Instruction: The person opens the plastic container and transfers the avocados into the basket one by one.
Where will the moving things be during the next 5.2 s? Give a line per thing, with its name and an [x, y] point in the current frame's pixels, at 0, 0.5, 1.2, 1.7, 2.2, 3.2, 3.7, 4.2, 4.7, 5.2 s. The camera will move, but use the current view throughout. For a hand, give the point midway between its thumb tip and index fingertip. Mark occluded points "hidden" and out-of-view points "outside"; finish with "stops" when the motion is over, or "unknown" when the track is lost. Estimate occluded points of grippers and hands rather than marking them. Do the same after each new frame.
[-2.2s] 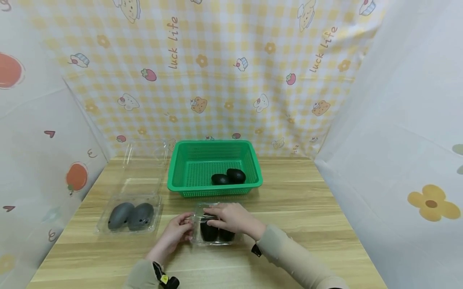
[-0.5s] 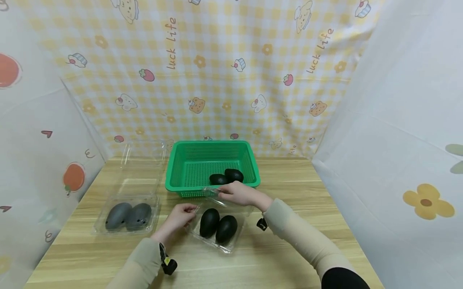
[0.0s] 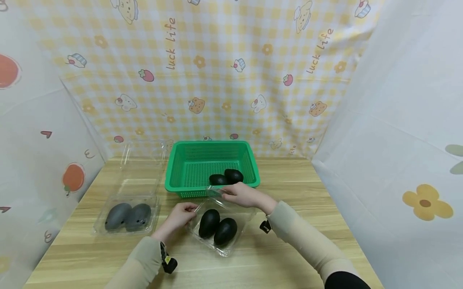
clear plastic clamshell container: [220, 222] [221, 224] [224, 226] [226, 230] [226, 229] [224, 229] [220, 225] stops
left hand: [194, 213] [196, 211] [199, 209] [199, 207] [196, 202] [185, 226] [181, 222] stops
right hand: [221, 199] [224, 194] [238, 198] [250, 206] [252, 214] [248, 221] [249, 218] [253, 206] [251, 184] [249, 186]

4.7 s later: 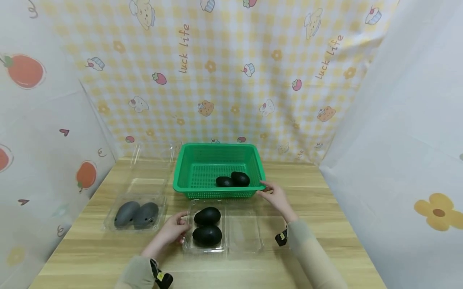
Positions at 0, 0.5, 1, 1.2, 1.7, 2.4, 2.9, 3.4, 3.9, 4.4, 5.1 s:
right hand: [257, 187] [255, 188] [258, 187] [260, 191] [238, 208] [210, 227] [202, 235] [198, 238] stops

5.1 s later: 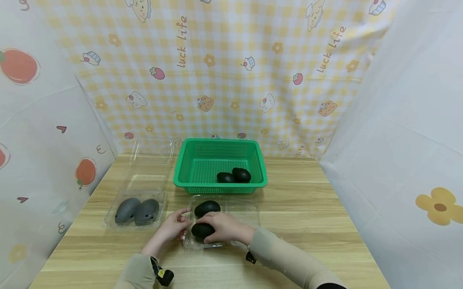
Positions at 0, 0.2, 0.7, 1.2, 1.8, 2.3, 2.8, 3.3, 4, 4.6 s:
dark avocado: [205, 231] [205, 231] [206, 229] [207, 228] [208, 224] [210, 218] [210, 214] [212, 206] [214, 194] [215, 183]
right hand: [197, 234] [197, 233] [198, 232] [199, 231] [201, 226] [202, 221] [204, 217] [205, 209] [207, 197] [207, 185]

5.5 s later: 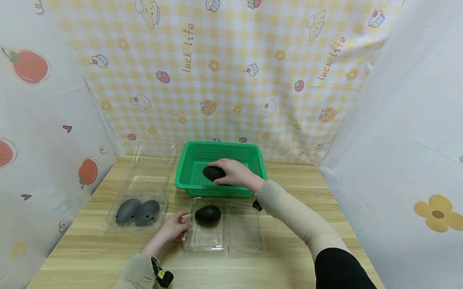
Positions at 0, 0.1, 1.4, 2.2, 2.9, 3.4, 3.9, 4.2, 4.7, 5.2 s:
dark avocado: [215, 173] [214, 172] [212, 170] [209, 173] [208, 176] [209, 177] [209, 178] stops

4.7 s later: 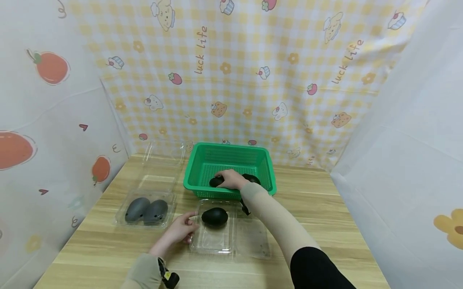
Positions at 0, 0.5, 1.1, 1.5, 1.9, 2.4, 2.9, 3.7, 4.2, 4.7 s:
right hand: [212, 182] [213, 183] [213, 182] [215, 179] [214, 183] [210, 199] [208, 216] [205, 223] [205, 225] [205, 227]

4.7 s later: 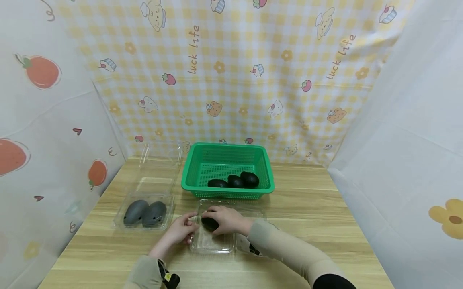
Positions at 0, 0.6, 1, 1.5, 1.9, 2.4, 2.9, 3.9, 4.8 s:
dark avocado: [212, 222] [212, 223] [213, 221] [214, 217] [215, 214] [217, 210] [219, 204] [223, 183] hidden
right hand: [203, 227] [203, 227] [204, 225] [205, 222] [206, 219] [208, 214] [210, 209] [214, 187] unknown

